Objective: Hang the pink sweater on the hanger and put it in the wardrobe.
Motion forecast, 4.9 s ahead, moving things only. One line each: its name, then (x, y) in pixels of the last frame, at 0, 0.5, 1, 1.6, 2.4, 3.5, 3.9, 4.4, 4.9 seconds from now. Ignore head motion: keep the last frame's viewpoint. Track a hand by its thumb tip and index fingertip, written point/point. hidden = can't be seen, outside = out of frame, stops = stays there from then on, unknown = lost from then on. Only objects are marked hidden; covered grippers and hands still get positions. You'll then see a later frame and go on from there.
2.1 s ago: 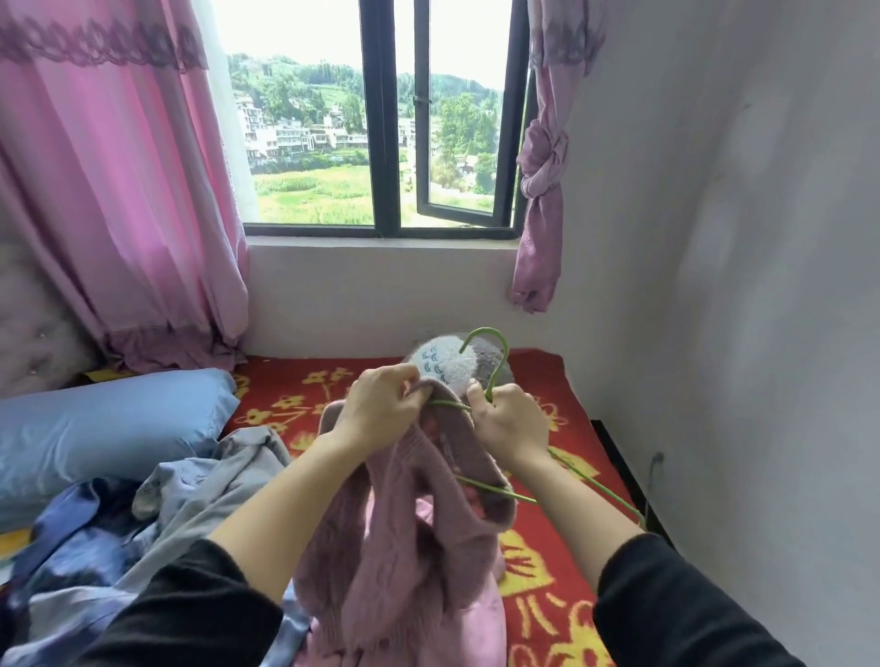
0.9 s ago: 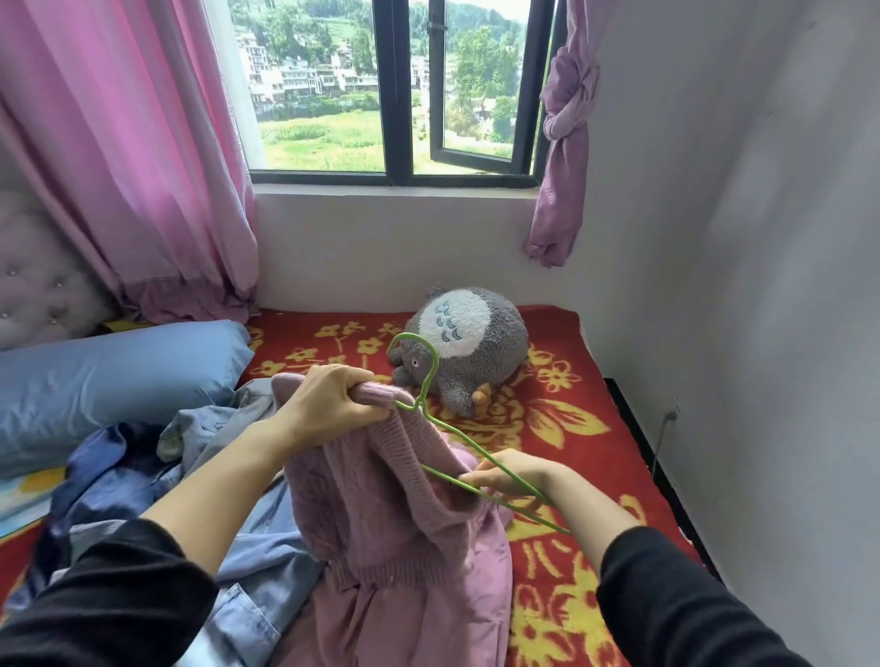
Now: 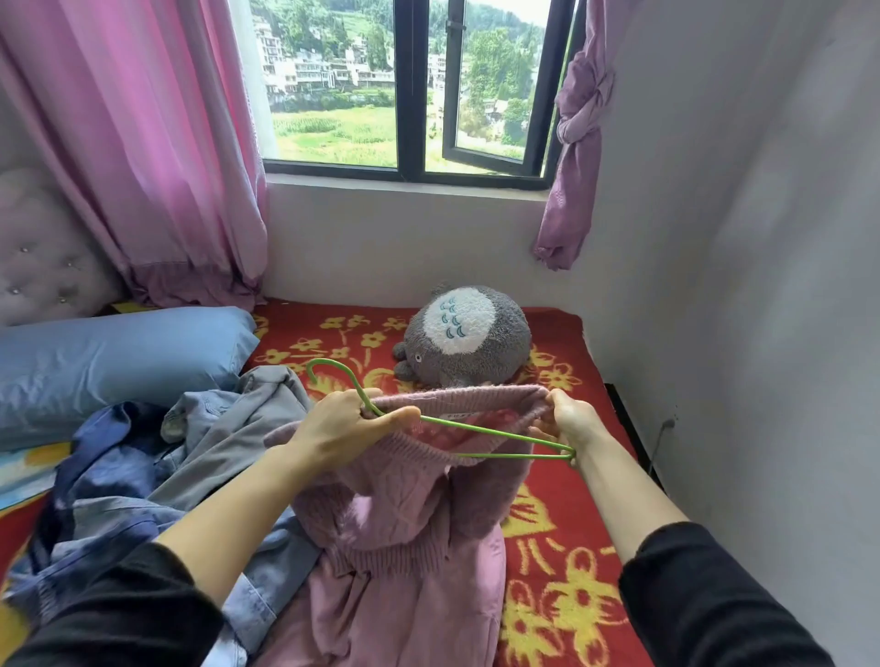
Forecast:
pink knit sweater: (410, 481) (413, 477) (405, 462) (344, 442) (131, 582) hidden hidden hidden hidden
green hanger: (399, 426) (381, 406) (385, 345) (307, 259) outside hidden hidden hidden hidden
left hand: (414, 413)/(356, 429) (388, 395)/(350, 432) (412, 340)/(369, 370) (269, 251)/(203, 296) outside unknown
right hand: (548, 398)/(536, 405) (553, 411)/(550, 433) (450, 329)/(453, 349) (393, 210)/(400, 278) outside unknown

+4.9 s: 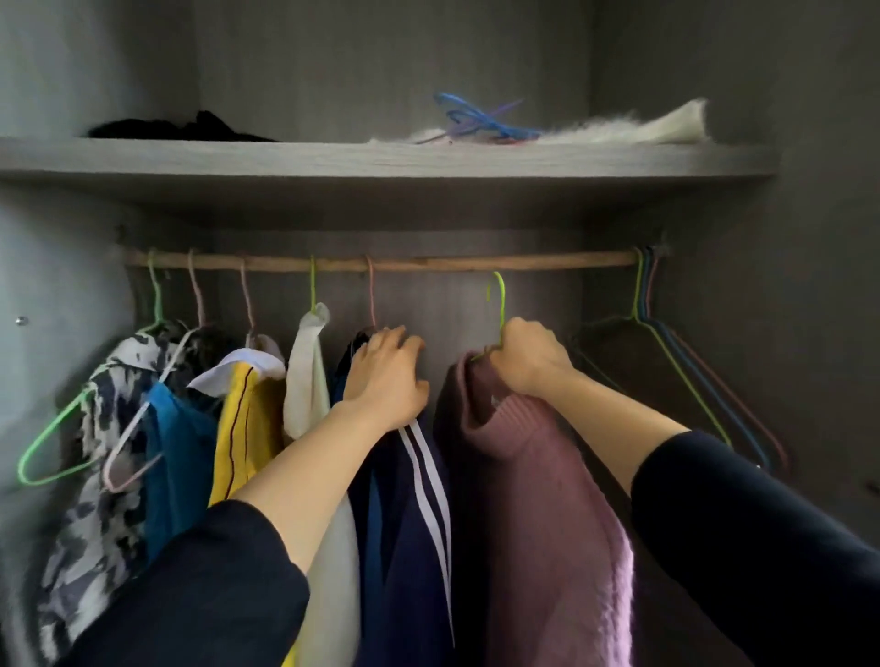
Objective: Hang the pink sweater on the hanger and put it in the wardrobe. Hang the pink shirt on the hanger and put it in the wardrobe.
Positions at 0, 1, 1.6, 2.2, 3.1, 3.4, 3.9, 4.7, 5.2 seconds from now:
pink knit sweater: (543, 529) (492, 483) (492, 483) (492, 483) (492, 483) (492, 483) hidden hidden hidden
green hanger: (498, 344) (436, 325) hidden hidden hidden hidden hidden hidden hidden
green hanger: (653, 364) (653, 364) (645, 370) (602, 359) outside hidden hidden hidden hidden
left hand: (421, 374)/(419, 333) (405, 306)/(399, 250) (471, 303)/(458, 251) (475, 305)/(459, 250) outside unknown
right hand: (493, 349)/(505, 348) (441, 295)/(452, 320) (643, 325)/(641, 303) (576, 291)/(577, 302) outside unknown

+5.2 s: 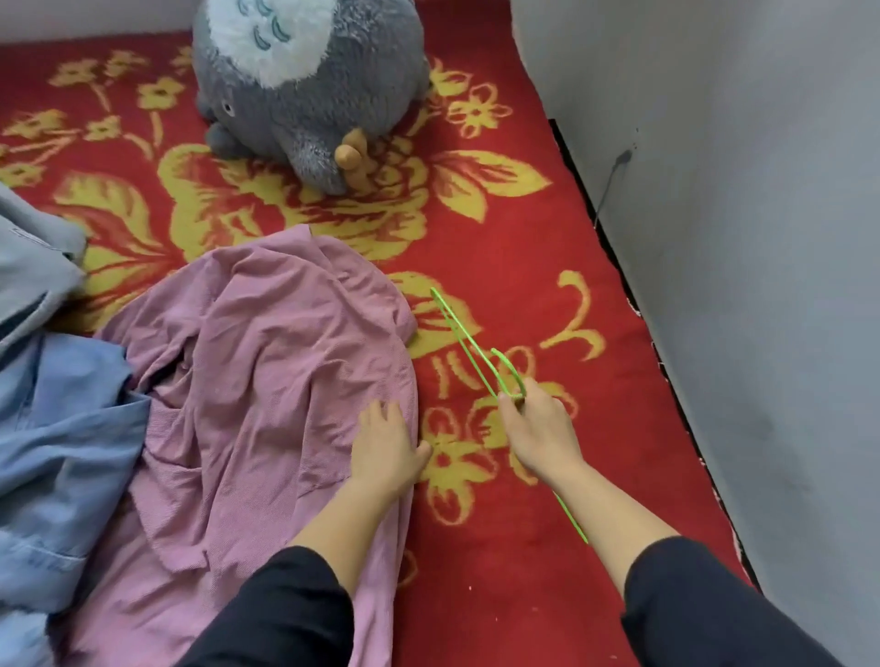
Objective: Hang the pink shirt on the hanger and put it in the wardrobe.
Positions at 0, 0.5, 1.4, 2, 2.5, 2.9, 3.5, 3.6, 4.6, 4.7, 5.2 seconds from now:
green hanger: (506, 406) (473, 410) (220, 489) (69, 482) outside hidden hidden hidden outside outside hidden
pink button shirt: (268, 426) (257, 426) (205, 488) outside outside hidden outside outside outside outside outside
left hand: (424, 438)/(392, 403) (310, 439)/(306, 431) (151, 569)/(168, 515) outside unknown
right hand: (505, 392)/(516, 412) (472, 388)/(481, 408) (232, 481)/(243, 502) (35, 427)/(27, 446) outside unknown

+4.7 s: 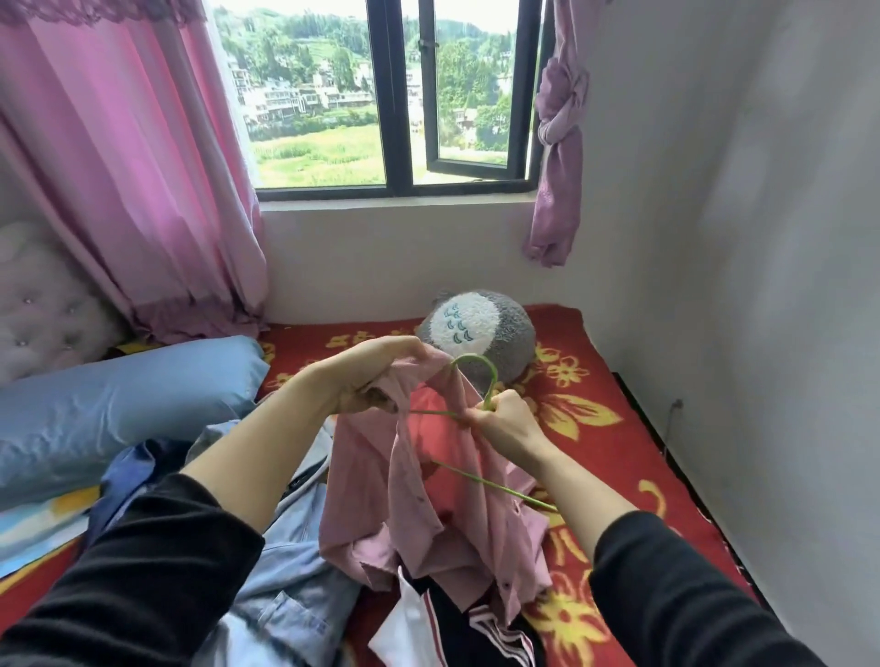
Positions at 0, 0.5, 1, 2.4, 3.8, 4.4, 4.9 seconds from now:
green hanger: (478, 440) (479, 462) (450, 468) (416, 372) hidden hidden hidden
pink button shirt: (426, 488) (420, 505) (419, 506) (416, 475) hidden hidden hidden
left hand: (433, 360)/(440, 371) (411, 404)/(394, 414) (373, 410)/(350, 411) (365, 363)/(349, 392) unknown
right hand: (462, 419)/(473, 440) (467, 425)/(465, 424) (437, 442)/(443, 453) (488, 376)/(465, 369) unknown

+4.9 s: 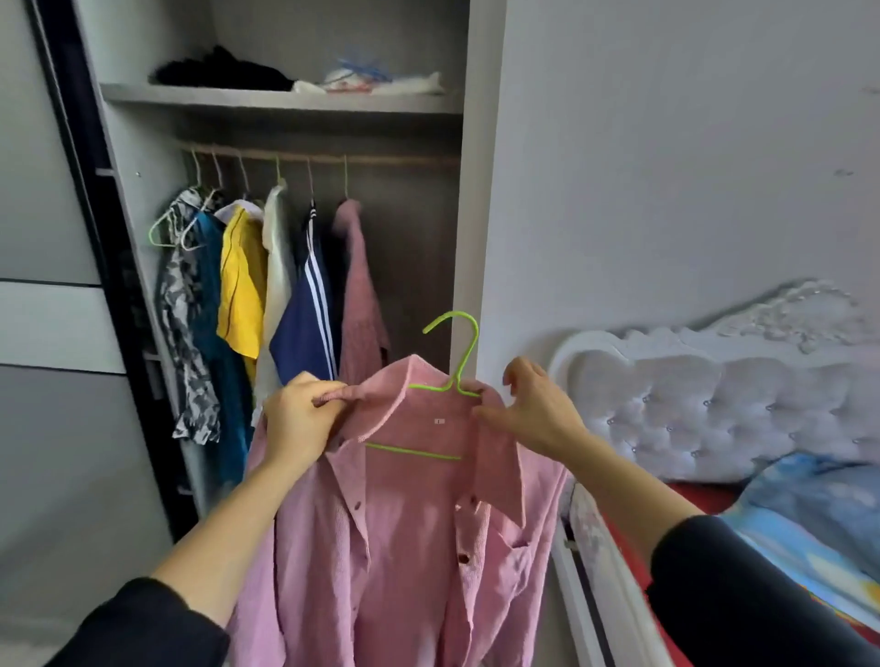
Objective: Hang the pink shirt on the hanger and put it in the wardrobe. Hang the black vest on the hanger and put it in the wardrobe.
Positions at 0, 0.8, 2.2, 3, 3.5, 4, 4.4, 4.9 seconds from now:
green hanger: (443, 410) (434, 355) (395, 177) (390, 194) stops
pink button shirt: (406, 529) (435, 444) (383, 250) stops
blue hanger: hidden (469, 220) (469, 220) (466, 230) (463, 233) (428, 220) (424, 270) (466, 364)
left hand: (339, 398)/(349, 392) (403, 381)/(410, 369) (364, 209)/(363, 164) (391, 192)/(393, 150) (386, 192)/(389, 149) (380, 183)/(389, 148) (396, 205)/(406, 182) (431, 291)/(443, 276)
right hand: (476, 406)/(497, 396) (432, 358)/(434, 366) (390, 185)/(397, 185) (456, 198)/(465, 184) (452, 195)/(461, 192) (427, 181)/(426, 186) (425, 225)/(417, 231) (459, 314)/(454, 321)

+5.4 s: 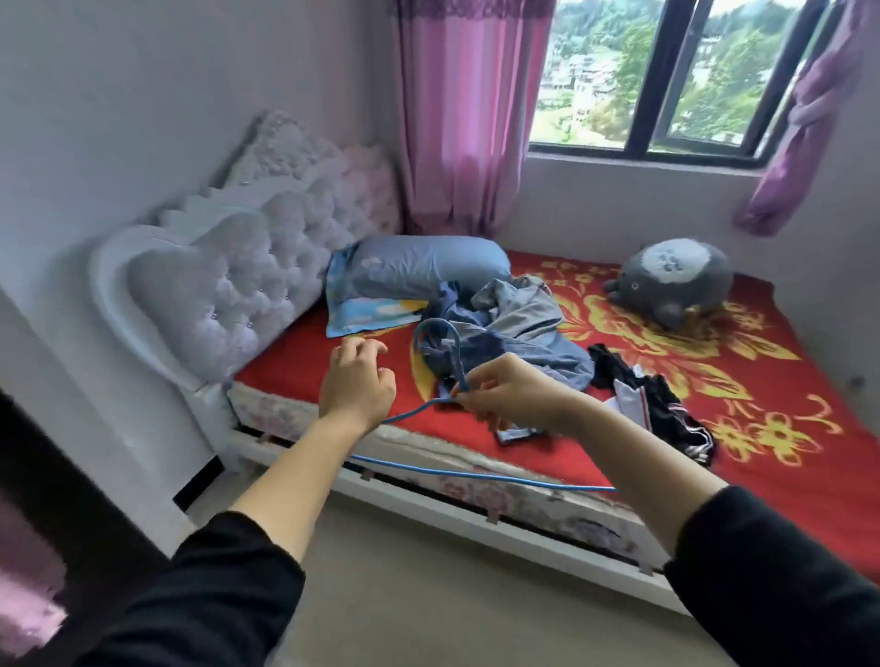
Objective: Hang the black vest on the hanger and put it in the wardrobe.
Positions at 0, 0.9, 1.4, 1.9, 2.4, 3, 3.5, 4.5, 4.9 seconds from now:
blue hanger: (461, 433) (747, 419) (757, 424) (718, 397) (736, 334) (812, 278) (807, 255) (790, 276) (786, 277)
black vest with striped trim: (653, 406) (653, 406) (654, 398) (672, 386) (705, 327) (731, 277) (720, 288) (707, 296) (680, 298)
left hand: (377, 368)/(380, 348) (643, 389)/(641, 389) (677, 401)/(678, 392) (700, 369)/(699, 374) (692, 302)/(682, 293) (701, 215)/(711, 217) (734, 238)/(739, 243) (726, 213)/(718, 227) (683, 214)/(680, 224)
right hand: (459, 399)/(459, 407) (754, 382)/(750, 390) (772, 415)/(773, 415) (720, 398)/(728, 395) (728, 301)/(738, 299) (799, 237)/(806, 235) (802, 220)/(806, 219) (824, 227)/(812, 243) (818, 247)/(823, 258)

